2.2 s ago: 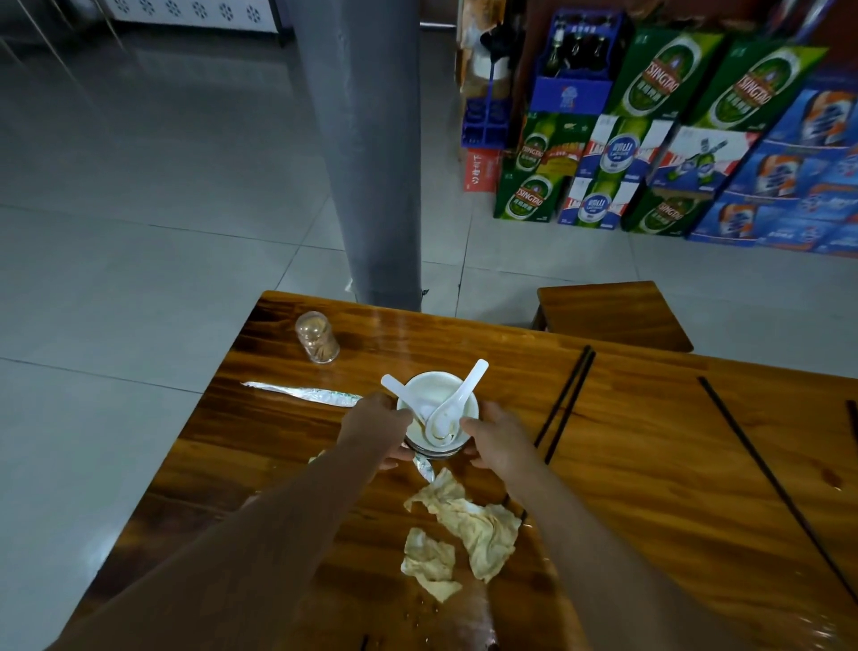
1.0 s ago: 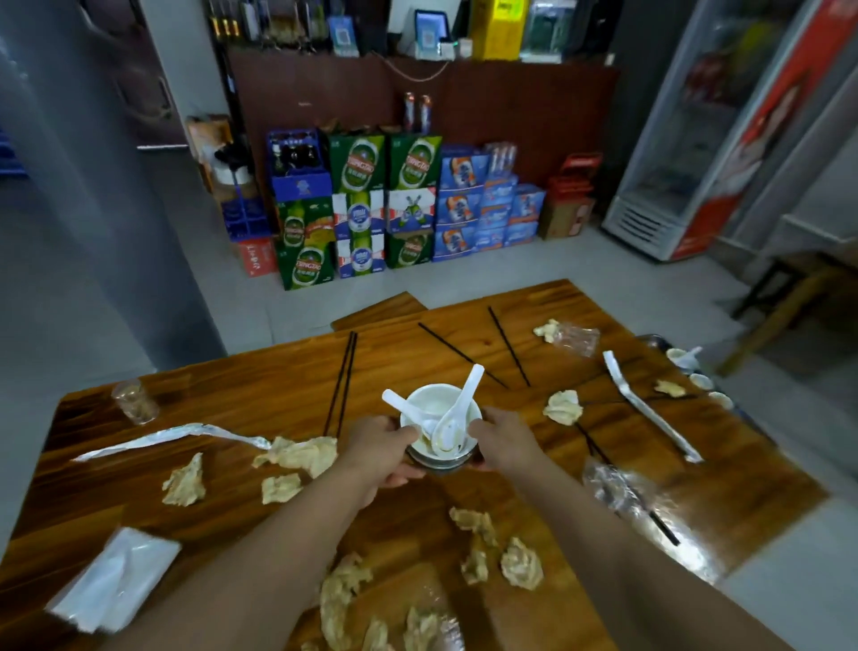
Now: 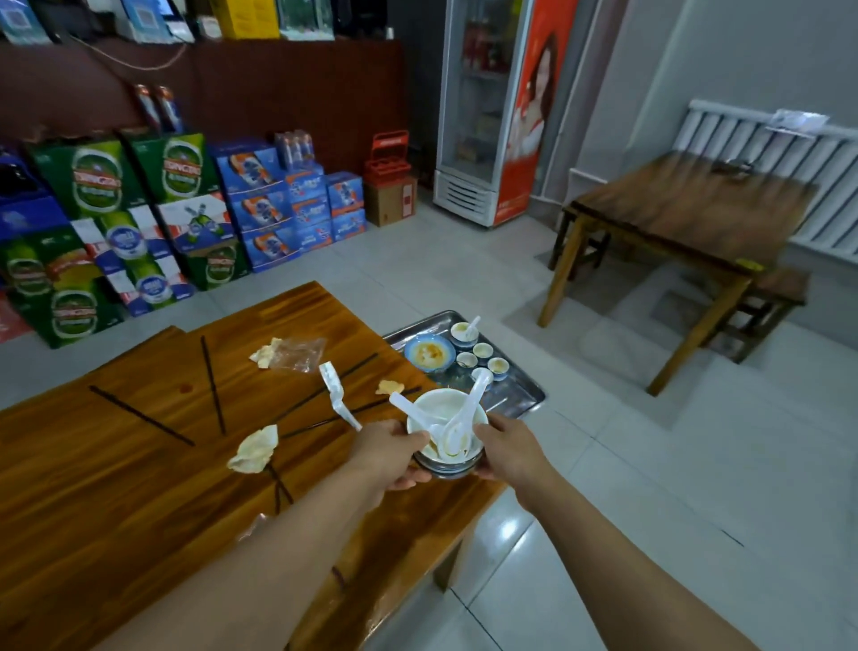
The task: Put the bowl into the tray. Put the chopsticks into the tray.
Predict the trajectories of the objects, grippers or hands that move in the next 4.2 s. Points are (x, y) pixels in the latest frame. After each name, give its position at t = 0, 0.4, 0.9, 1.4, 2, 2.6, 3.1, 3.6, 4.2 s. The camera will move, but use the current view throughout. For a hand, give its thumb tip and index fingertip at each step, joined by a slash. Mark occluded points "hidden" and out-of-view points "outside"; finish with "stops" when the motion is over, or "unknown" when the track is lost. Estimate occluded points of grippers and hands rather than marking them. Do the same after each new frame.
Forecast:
stack of white bowls with spoons: (446, 430) (493, 365) (501, 338) (503, 330) (457, 334) (432, 349) (434, 340) stops
left hand: (425, 428)/(423, 425) (477, 358)/(475, 355) (492, 331)/(488, 330) (501, 325)/(496, 324) (454, 328)/(442, 329) (429, 350)/(425, 349) (439, 341)/(427, 347) (453, 320)/(448, 322) (434, 316)/(420, 328)
right hand: (479, 424)/(466, 416) (520, 358)/(509, 358) (518, 330)/(510, 336) (514, 320)/(510, 327) (467, 319)/(466, 328) (445, 338)/(440, 341) (443, 334)/(446, 333) (462, 307)/(460, 308) (447, 307)/(443, 301)

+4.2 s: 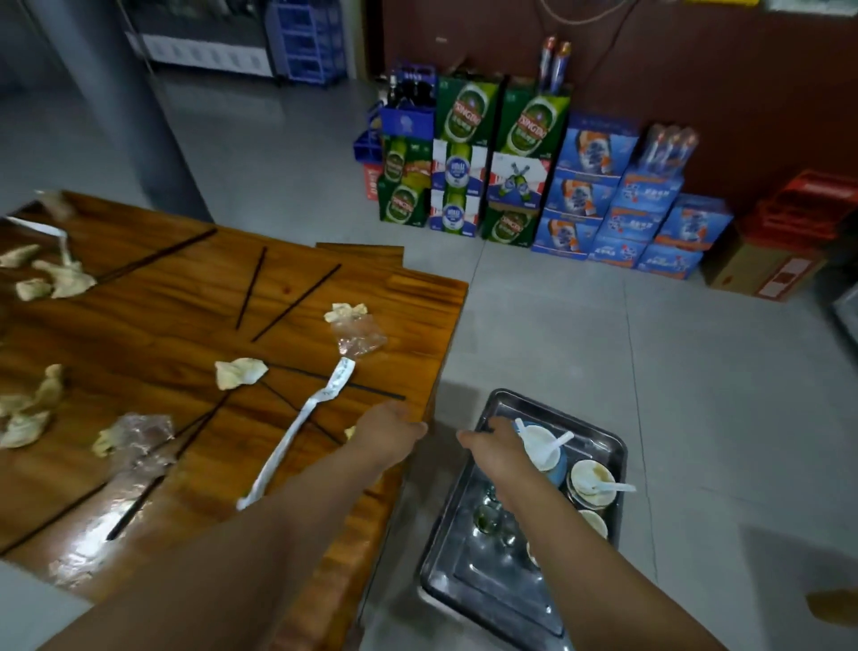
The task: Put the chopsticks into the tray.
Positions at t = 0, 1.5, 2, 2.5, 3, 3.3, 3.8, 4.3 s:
bunch of black chopsticks: (300, 411) (300, 411) (323, 431) (309, 416) (333, 373) (341, 385) (342, 391) (348, 341)
long white paper wrapper: (295, 428) (295, 428) (295, 428) (260, 426) (267, 391) (278, 374) (268, 378) (272, 408)
left hand: (425, 420)/(410, 416) (256, 433)/(252, 425) (267, 442)/(266, 430) (248, 425)/(250, 410) (257, 388)/(256, 376) (301, 395)/(302, 375) (283, 402)/(276, 381) (280, 405)/(279, 385)
right hand: (454, 428)/(490, 417) (338, 442)/(365, 424) (352, 466)/(362, 464) (333, 432)/(324, 456) (364, 389)/(362, 390) (372, 382)/(370, 381) (356, 381)/(358, 370) (339, 363)/(338, 372)

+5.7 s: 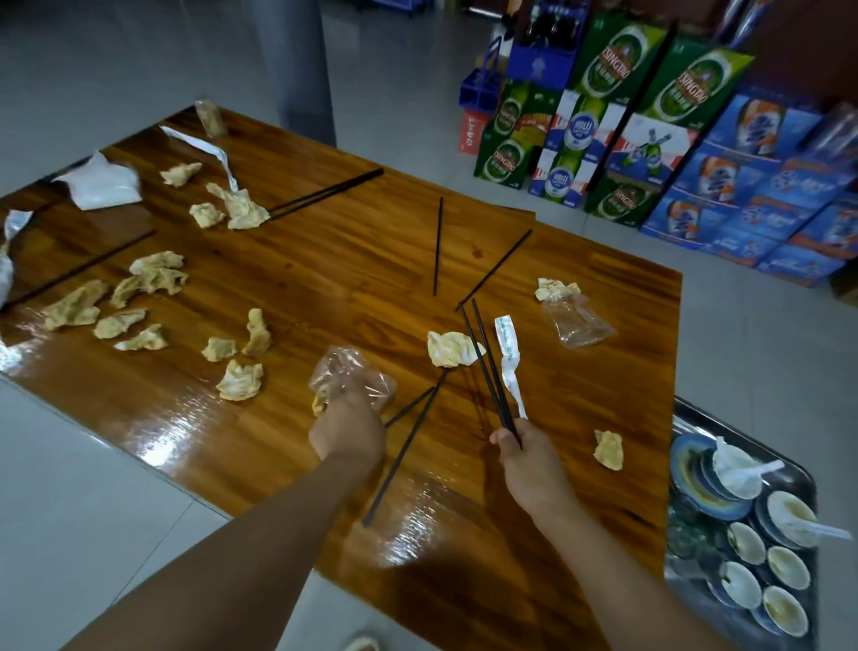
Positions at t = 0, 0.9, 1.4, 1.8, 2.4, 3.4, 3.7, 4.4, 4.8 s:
bunch of black chopsticks: (493, 378) (493, 392) (516, 410) (555, 378) (603, 304) (264, 231) (203, 221) (172, 227) (117, 216)
pair of black chopsticks: (408, 427) (420, 429) (424, 487) (478, 436) (509, 381) hidden hidden hidden hidden
black chopstick: (80, 268) (80, 268) (80, 268) (80, 268) (80, 268) (80, 268) (80, 268) (85, 269) (86, 241)
clear crumpled plastic wrap: (353, 377) (327, 352) stops
left hand: (366, 408)/(352, 379) (400, 470)/(392, 449) (430, 489)/(425, 494) (499, 429)/(515, 447) (489, 403)/(515, 440) (141, 278)/(150, 284) (73, 288)/(84, 290) (30, 281)/(31, 277) (51, 245)/(46, 258)
right hand: (501, 422)/(487, 432) (501, 440)/(486, 448) (512, 453)/(512, 481) (534, 390)/(520, 412) (553, 312)/(562, 327) (252, 235)/(242, 236) (197, 223)/(185, 241) (154, 236)/(149, 241) (96, 226)/(91, 228)

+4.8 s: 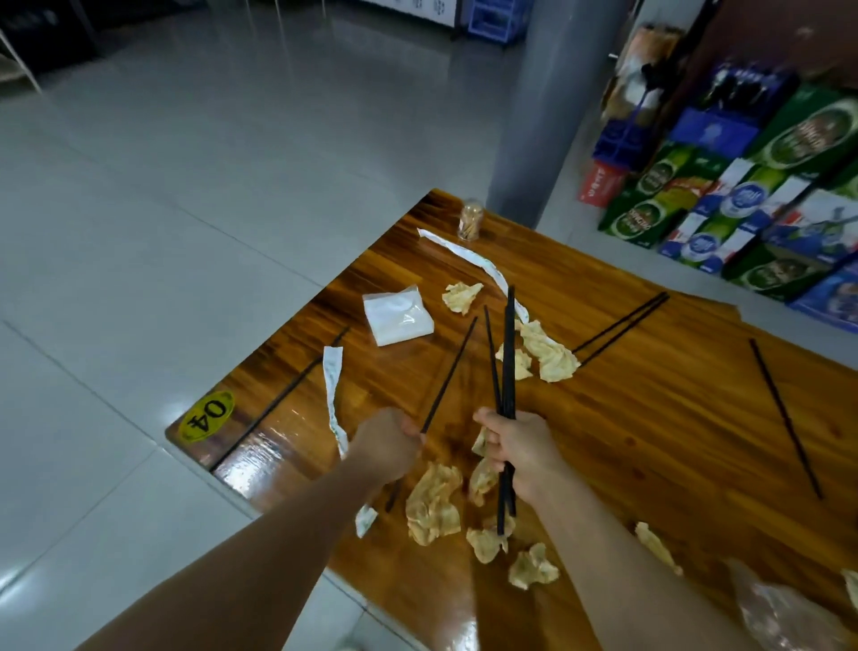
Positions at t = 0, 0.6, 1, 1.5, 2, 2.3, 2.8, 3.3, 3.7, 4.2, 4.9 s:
bunch of black chopsticks: (507, 407) (480, 376) (478, 385) (466, 382) (481, 353) (573, 348) (754, 363) (768, 377) (802, 403) outside outside
black chopstick: (432, 413) (459, 401) hidden hidden hidden hidden hidden hidden hidden hidden hidden
black chopstick: (279, 400) (279, 400) (293, 382) (289, 398) (405, 366) (527, 385) hidden hidden hidden hidden hidden
pair of black chopsticks: (621, 329) (621, 329) (621, 329) (621, 329) (621, 329) (621, 329) (621, 329) (635, 318) (659, 328) (789, 370) (806, 398)
left hand: (418, 432)/(415, 449) (367, 392)/(348, 377) (278, 412)/(257, 389) (269, 418)/(259, 406) (392, 381)/(395, 377) (513, 394)/(516, 393) (624, 356)/(599, 343) (604, 341)/(589, 329) (640, 346)/(621, 342) (779, 404)/(756, 400) (799, 445)/(771, 440)
right hand: (476, 415)/(473, 420) (463, 379)/(456, 389) (464, 385)/(453, 390) (450, 381)/(441, 388) (443, 351)/(443, 361) (534, 347)/(534, 363) (734, 352)/(721, 366) (752, 366)/(743, 379) (785, 390)/(775, 402) outside outside

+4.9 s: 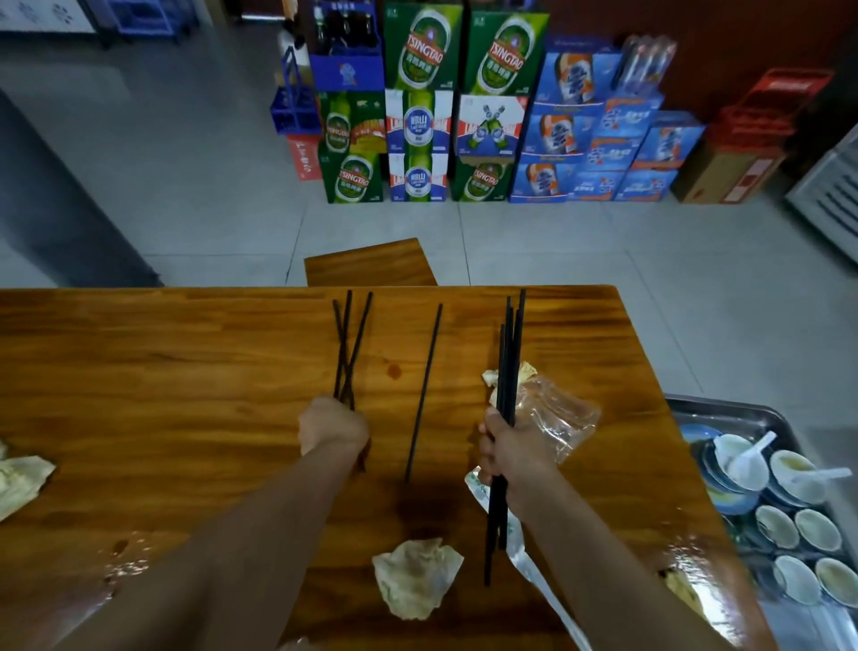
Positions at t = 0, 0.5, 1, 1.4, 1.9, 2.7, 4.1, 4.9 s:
bunch of black chopsticks: (505, 419) (522, 432) (467, 430) (482, 431) (542, 427) (610, 484) hidden outside
pair of black chopsticks: (350, 356) (347, 327) (332, 345) (374, 344) (427, 358) (467, 401) hidden hidden
left hand: (348, 416)/(332, 420) (351, 397)/(320, 392) (312, 404)/(300, 405) (347, 396)/(340, 395) (407, 421)/(399, 415) (370, 415)/(381, 393) outside outside
right hand: (485, 408)/(479, 429) (498, 417)/(493, 438) (453, 417)/(449, 439) (465, 417)/(461, 441) (513, 415)/(508, 431) (563, 441)/(547, 465) outside outside

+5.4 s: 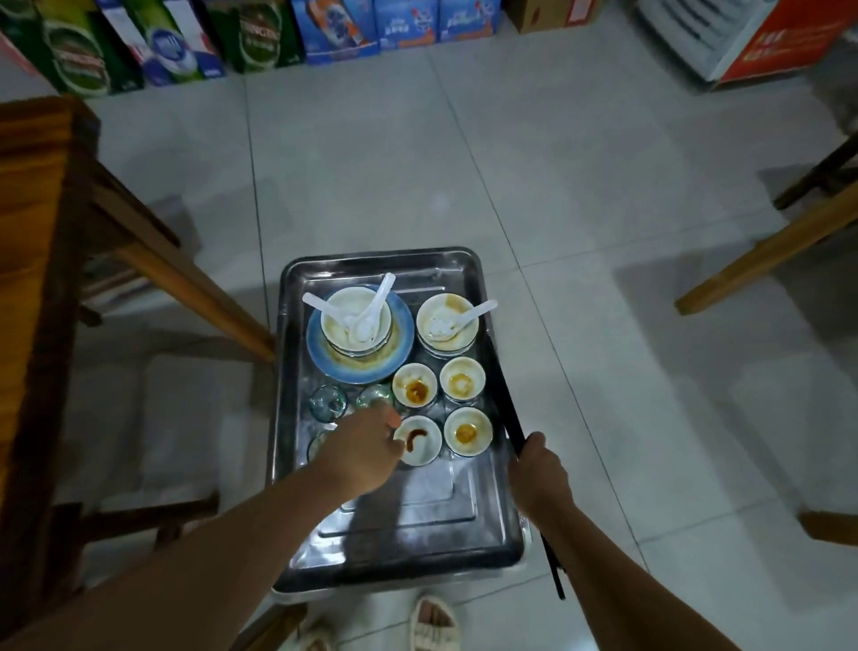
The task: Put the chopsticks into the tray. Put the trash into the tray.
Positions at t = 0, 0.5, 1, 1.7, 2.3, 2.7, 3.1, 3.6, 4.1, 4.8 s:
bunch of black chopsticks: (517, 440) (493, 426) (488, 412) (491, 423) (483, 425) (483, 425) (483, 425) hidden hidden hidden
left hand: (394, 438)/(395, 425) (387, 439)/(390, 428) (380, 449)/(384, 438) (388, 472)/(393, 466) (374, 465)/(379, 457) (336, 470)/(339, 450) (135, 562)/(153, 485) unknown
right hand: (513, 451)/(526, 449) (488, 447)/(500, 439) (485, 451)/(501, 431) (477, 469)/(492, 429) (496, 453)/(496, 399) (445, 490)/(473, 433) (323, 561)/(377, 463) outside unknown

